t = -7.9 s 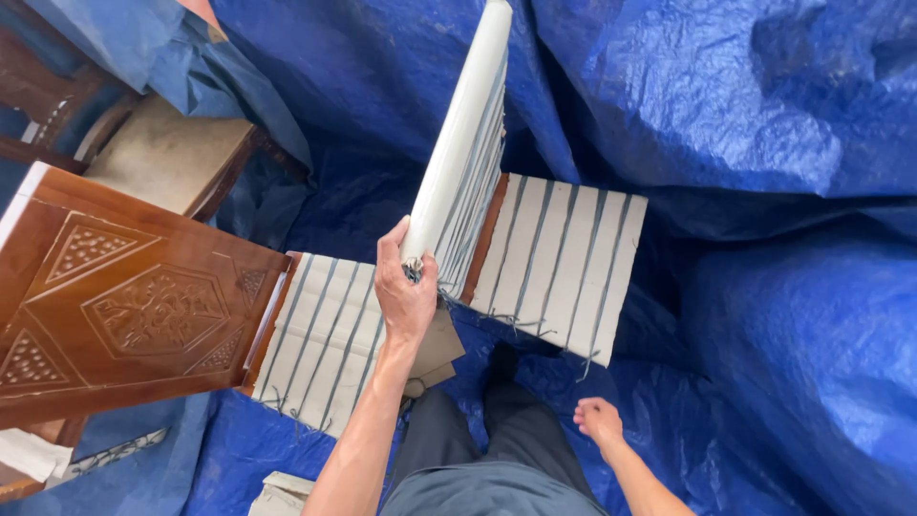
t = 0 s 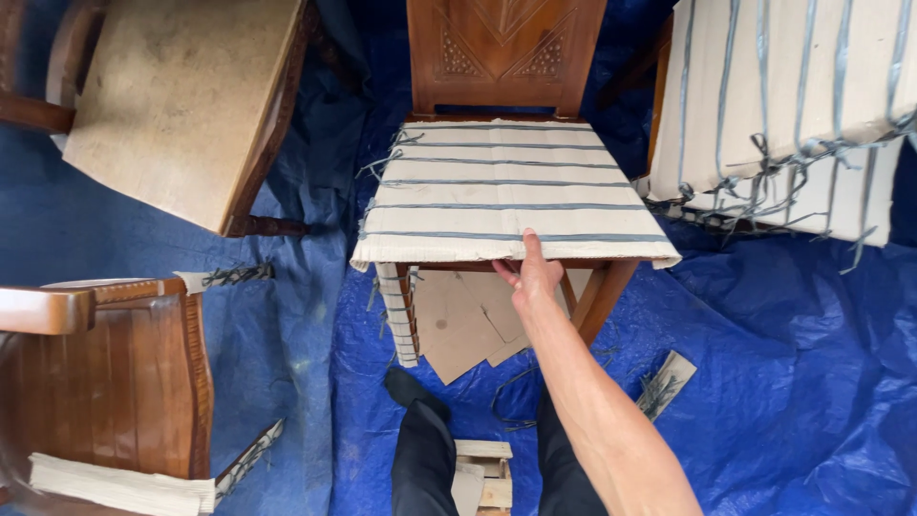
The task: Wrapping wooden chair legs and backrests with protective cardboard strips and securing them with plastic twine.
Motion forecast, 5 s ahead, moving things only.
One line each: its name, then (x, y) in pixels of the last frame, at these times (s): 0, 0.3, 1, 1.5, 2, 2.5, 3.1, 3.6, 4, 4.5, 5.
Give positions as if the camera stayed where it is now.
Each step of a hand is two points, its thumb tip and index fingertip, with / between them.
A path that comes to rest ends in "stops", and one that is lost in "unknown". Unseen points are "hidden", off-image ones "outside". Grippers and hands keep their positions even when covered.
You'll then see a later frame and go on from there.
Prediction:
carved wooden chair with cardboard-covered seat: (504, 179) (515, 187) (547, 383) stops
small pale wooden stool: (483, 477) (483, 477) (483, 477) (464, 429) (487, 408) (506, 429) (492, 439) stops
cardboard strip bundle with twine pieces: (663, 387) (663, 387) (663, 387) (663, 387) (663, 387) (663, 387) (663, 387) (645, 382) (648, 415) (596, 365) (576, 355)
corrugated cardboard strip: hidden hidden hidden hidden hidden hidden hidden hidden hidden (572, 340) (546, 338)
right hand: (529, 229)/(531, 237) (553, 244)/(538, 255) (531, 434)/(534, 440) (527, 403)/(535, 405) unknown

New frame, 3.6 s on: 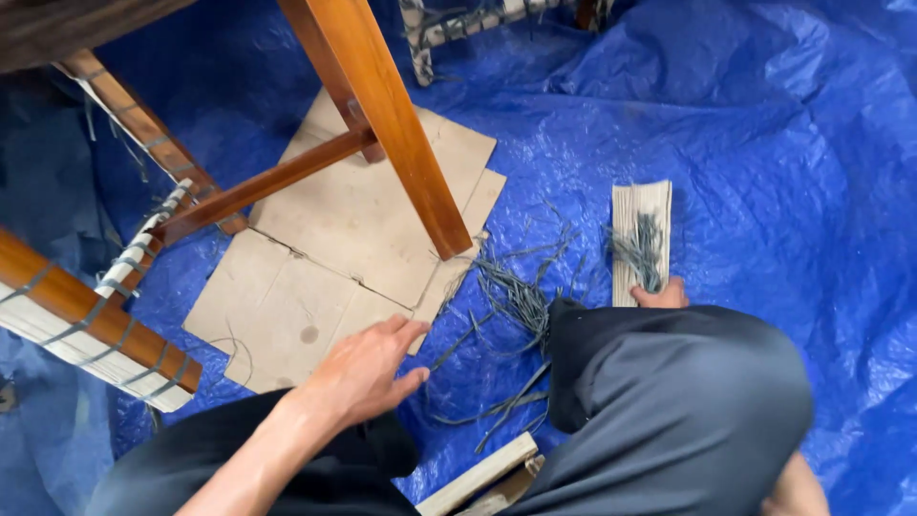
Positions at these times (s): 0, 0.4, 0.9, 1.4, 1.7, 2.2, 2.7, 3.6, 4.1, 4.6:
cardboard strip bundle with twine pieces: (640, 251) (662, 259) (541, 247) (515, 262) (522, 276) (488, 226) stops
corrugated cardboard strip: hidden hidden (504, 255) (479, 284) (450, 308) (461, 321) (453, 326) (440, 344) stops
smooth-faced cardboard strip: hidden hidden hidden hidden hidden hidden (501, 292) (357, 220) (336, 56) (354, 92)
left hand: (427, 377)/(431, 329) (497, 351)/(499, 310) (517, 278)/(521, 287) (467, 308)/(467, 315) (430, 315)/(431, 324) (441, 331)/(438, 326) (434, 335)/(430, 333) (366, 212)/(361, 196) (315, 58)/(289, 59) (329, 48)/(289, 50)
right hand: (635, 287)/(665, 282) (652, 262)/(666, 229) (529, 252)/(535, 242) (503, 284)/(535, 257) (515, 290)/(551, 264) (468, 295)/(465, 300) (504, 293)/(492, 295) (481, 286)/(443, 299) (434, 201)/(439, 191) (415, 196)/(431, 179)

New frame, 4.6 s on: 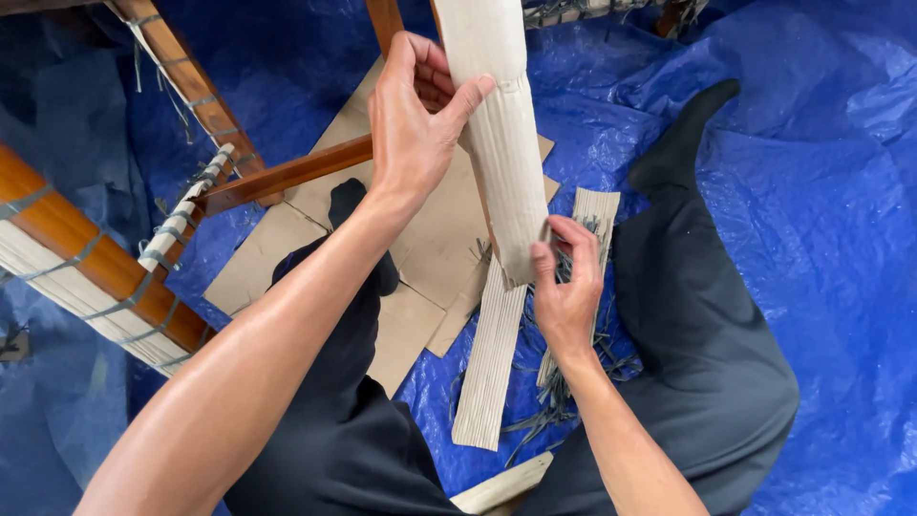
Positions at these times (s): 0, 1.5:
smooth-faced cardboard strip: (502, 122) (521, 160)
right hand: (538, 239)/(554, 220) (525, 326)/(530, 324)

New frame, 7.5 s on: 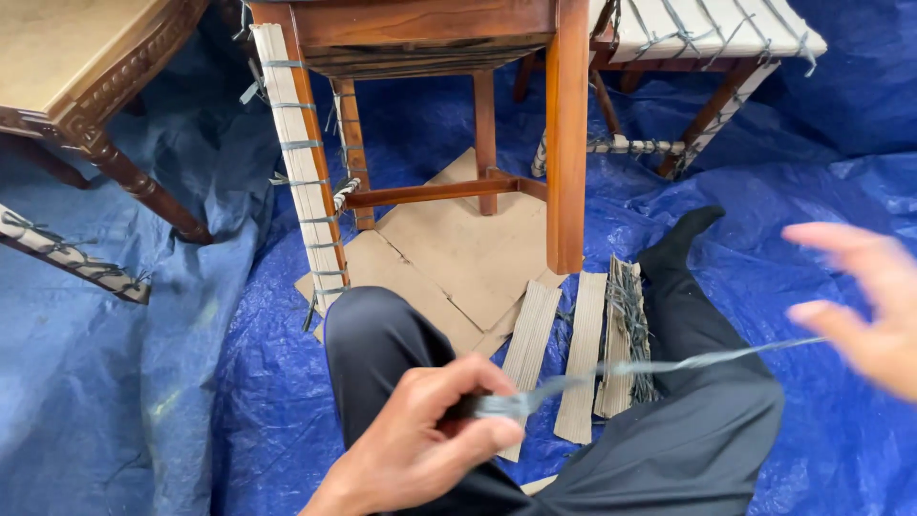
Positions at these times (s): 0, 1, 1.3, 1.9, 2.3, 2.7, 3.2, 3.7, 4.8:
length of gray plastic twine: (630, 368) (814, 85) (823, 13) outside outside outside outside outside outside
left hand: (514, 418)/(504, 402) (798, 26)/(766, 19) outside outside unknown
right hand: (794, 311)/(800, 234) (818, 151)/(806, 166) outside/(906, 113) outside outside unknown

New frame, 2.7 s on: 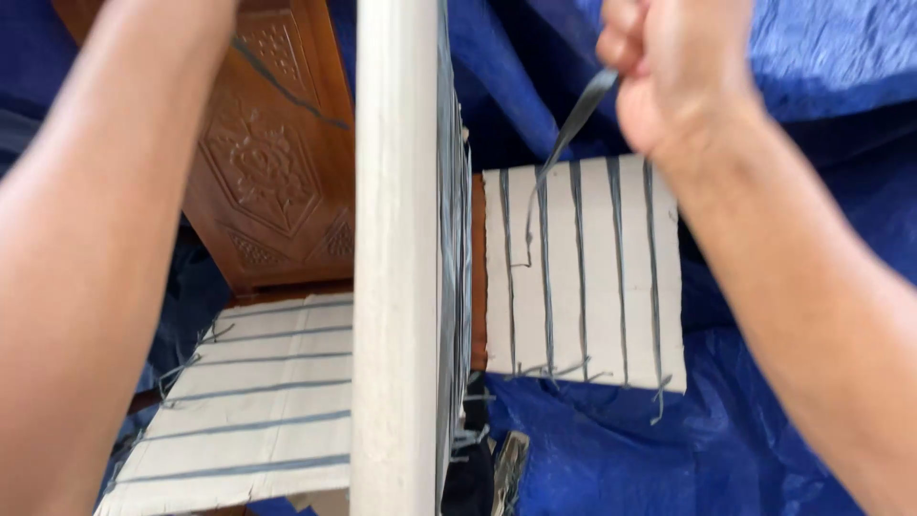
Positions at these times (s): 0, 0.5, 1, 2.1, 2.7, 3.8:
length of gray plastic twine: (627, 205) (488, 32) (339, 201) outside outside outside

